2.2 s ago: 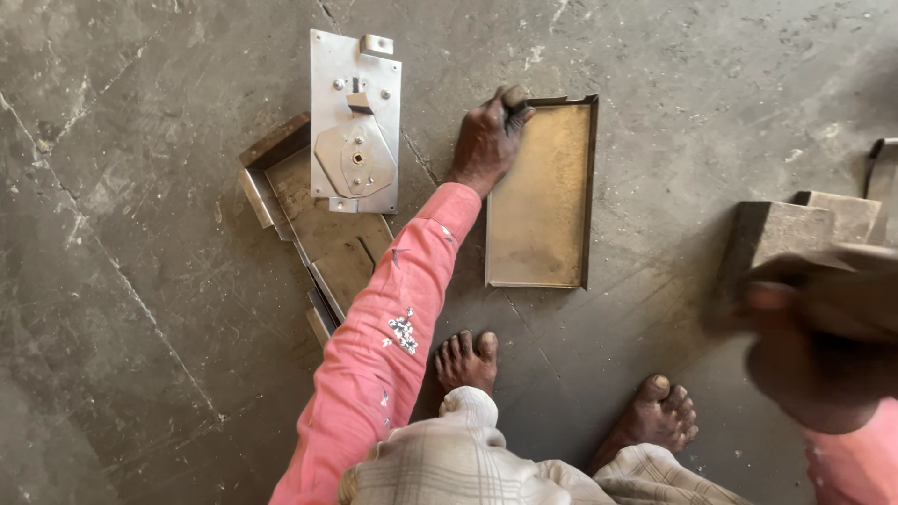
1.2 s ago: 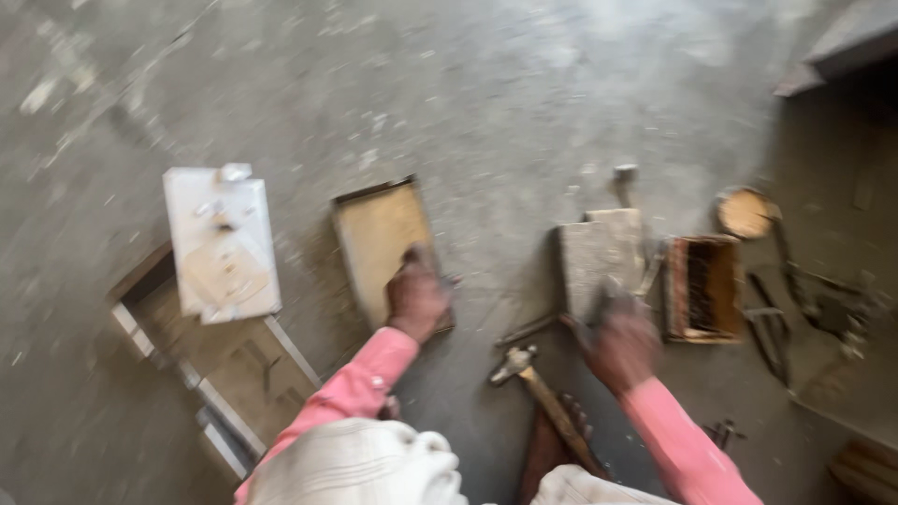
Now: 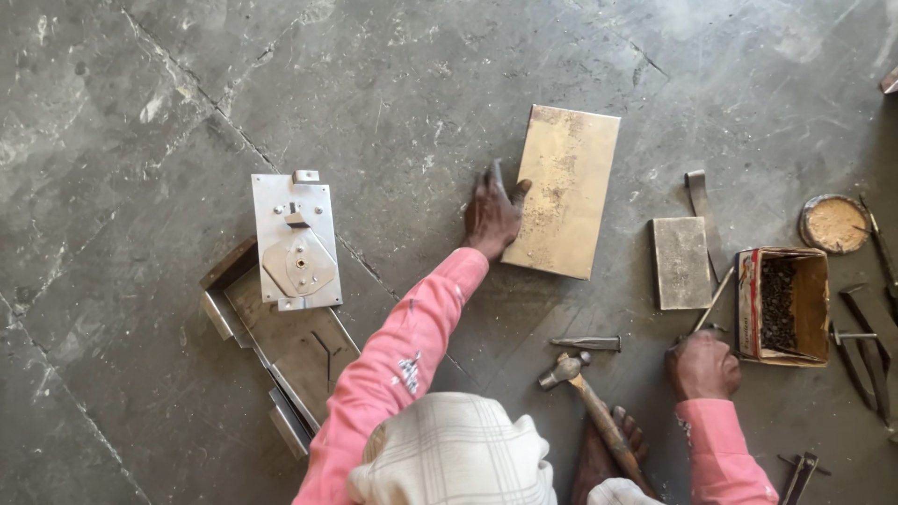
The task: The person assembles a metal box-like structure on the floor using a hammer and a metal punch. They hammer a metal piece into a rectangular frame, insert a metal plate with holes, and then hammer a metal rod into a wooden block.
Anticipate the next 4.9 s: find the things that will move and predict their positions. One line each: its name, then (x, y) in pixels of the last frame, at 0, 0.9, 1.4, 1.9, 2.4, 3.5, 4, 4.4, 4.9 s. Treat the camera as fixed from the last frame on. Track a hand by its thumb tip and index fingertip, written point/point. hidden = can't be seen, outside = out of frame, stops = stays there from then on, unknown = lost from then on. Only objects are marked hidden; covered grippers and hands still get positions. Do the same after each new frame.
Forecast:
ball-peen hammer: (595, 414) (627, 399) (630, 347) (667, 337) (647, 312) (615, 286) (609, 300) (637, 348) (596, 306)
shallow brass-coloured metal cover: (564, 191) (542, 190) (523, 177) (523, 177) (523, 177) (523, 177) (523, 177) (539, 187) (554, 181)
thin metal punch rod: (714, 302) hidden hidden (523, 216) (531, 216) (531, 234) (529, 243) (512, 206) (514, 194)
left hand: (527, 182)/(498, 169) (525, 237)/(503, 230) (509, 216)/(494, 218) (531, 233)/(530, 222) (531, 238)/(538, 224) (530, 239)/(547, 238) (523, 248)/(540, 235) (523, 224)/(500, 223) (535, 228)/(517, 222)
right hand: (679, 342)/(696, 347) (608, 449)/(631, 445) (549, 287)/(543, 269) (573, 324)/(584, 308) (623, 376)/(647, 357) (627, 369)/(652, 357) (631, 372)/(647, 353) (623, 381)/(625, 368) (596, 348)/(619, 329)

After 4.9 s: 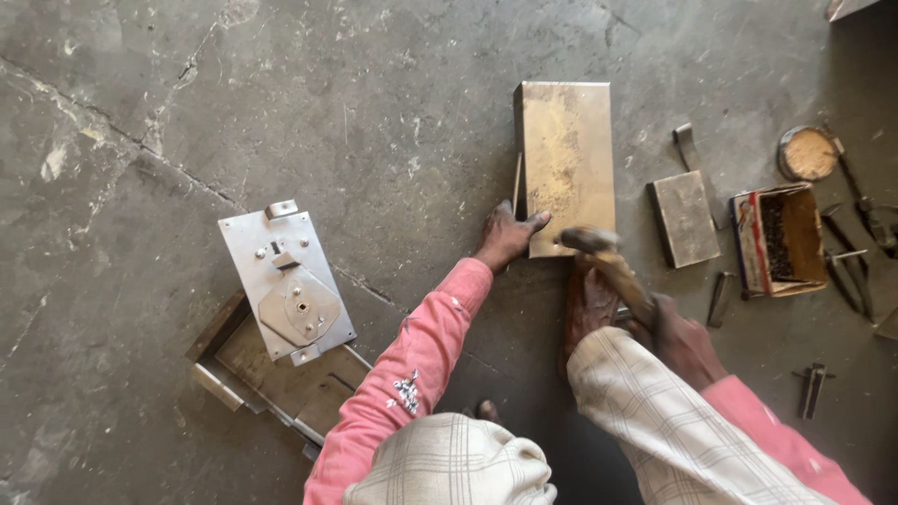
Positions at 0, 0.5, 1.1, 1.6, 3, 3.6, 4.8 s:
ball-peen hammer: (623, 283) (659, 254) (679, 354) (679, 354) (678, 260) (716, 282) (817, 281)
shallow brass-coloured metal cover: (567, 168) (565, 174) (632, 206) (568, 178) (561, 170) stops
thin metal punch rod: (516, 185) (514, 191) (517, 199) (520, 205) (544, 208) (571, 237) (567, 243)
left hand: (546, 216)/(520, 211) (548, 225)/(526, 209) (595, 146)/(602, 132) (535, 241)/(518, 238) (554, 229)/(553, 218) (555, 247)/(580, 235) (544, 243)/(569, 233)
right hand: (636, 326)/(653, 303) (651, 296)/(665, 298) (666, 230)/(694, 208) (608, 212)/(599, 211) (652, 263)/(678, 255) (690, 361)/(709, 327) (697, 349)/(705, 325)

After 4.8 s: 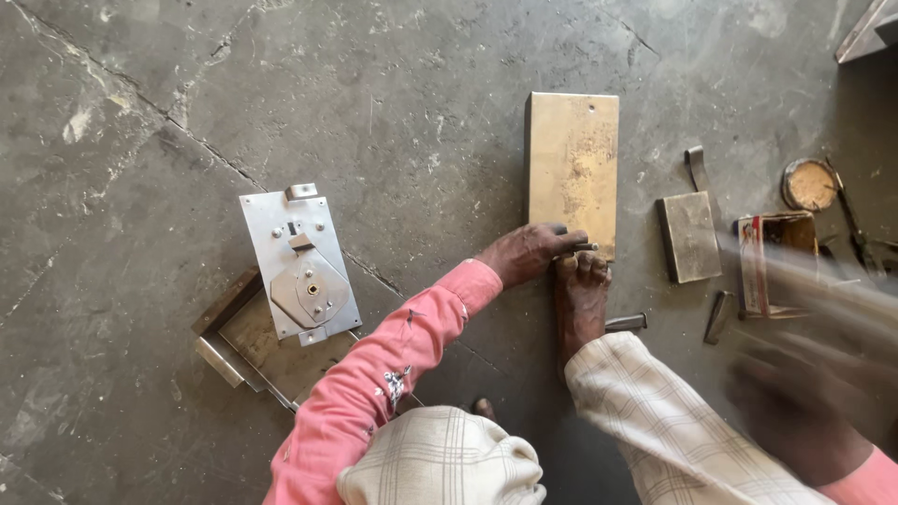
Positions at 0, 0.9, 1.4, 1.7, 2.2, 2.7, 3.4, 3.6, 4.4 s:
ball-peen hammer: (828, 295) (677, 312) (654, 289) (721, 347) (707, 361) (704, 354) (715, 361) stops
shallow brass-coloured metal cover: (574, 174) (574, 182) (576, 188) (588, 220) (472, 325) (531, 327) (531, 327) (531, 327) (439, 372)
silver lock mechanism plate: (299, 265) (299, 265) (299, 265) (299, 265) (299, 265) (305, 258) (519, 328) (483, 288) (444, 310)
long open sheet-metal casing: (274, 353) (274, 353) (274, 353) (274, 353) (274, 353) (274, 353) (274, 353) (274, 353) (343, 372)
thin metal punch rod: (582, 247) hidden hidden hidden (545, 212) stops
left hand: (559, 246)/(585, 238) (558, 230)/(531, 227) (558, 227)/(527, 213) (524, 276)/(513, 240) (413, 253)/(422, 235) (271, 274)/(257, 282) (473, 272)/(473, 253) (425, 301)/(415, 288) (280, 368)/(264, 363)
right hand: (703, 358)/(711, 335) (668, 361)/(686, 342) (653, 339)/(669, 320) (698, 381)/(703, 377) (682, 376)/(688, 382) (688, 361)/(704, 352) (537, 343)/(527, 328) (501, 311)/(498, 301) (490, 314)/(485, 304)

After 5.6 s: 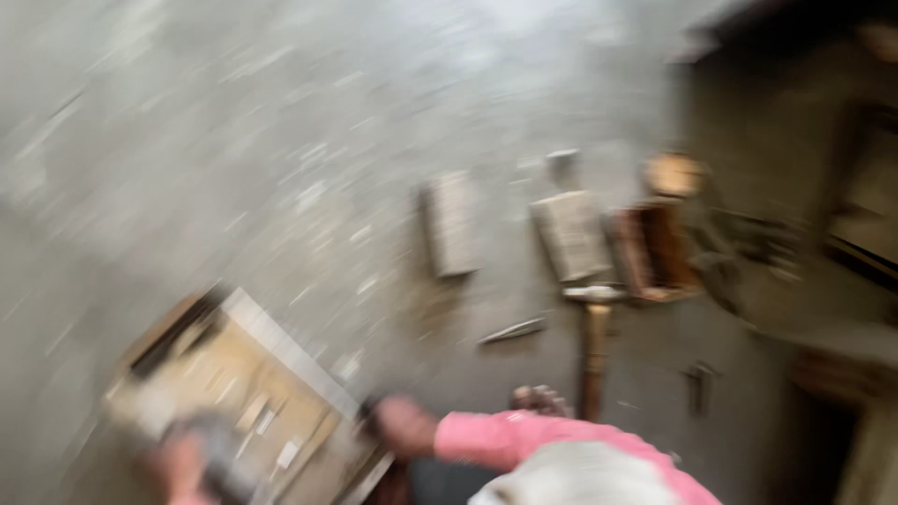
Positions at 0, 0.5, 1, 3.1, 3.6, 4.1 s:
shallow brass-coloured metal cover: (239, 400) (336, 314) (683, 252) outside stops
silver lock mechanism plate: (241, 400) (311, 308) (616, 230) outside stops
long open sheet-metal casing: (253, 407) (358, 328) (725, 281) outside stops
left hand: (184, 402)/(164, 404) (244, 317)/(217, 306) (501, 259)/(488, 237) unknown
right hand: (375, 437)/(369, 418) (499, 379)/(453, 366) (711, 382)/(718, 350) (889, 221)/(897, 237) (742, 237)/(766, 230) (640, 331)/(657, 320)

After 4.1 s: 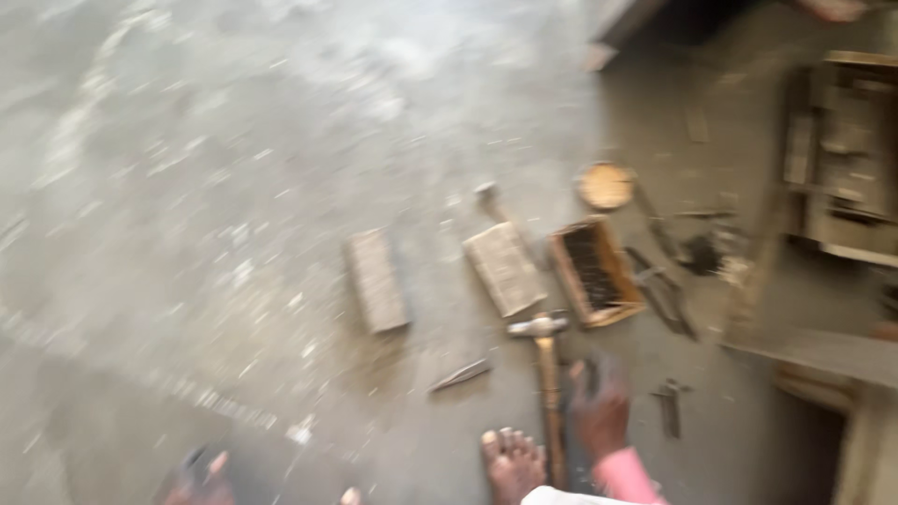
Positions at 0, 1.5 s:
thick steel block: (377, 281) (462, 317)
right hand: (585, 362)/(604, 347) (443, 305)/(445, 304)

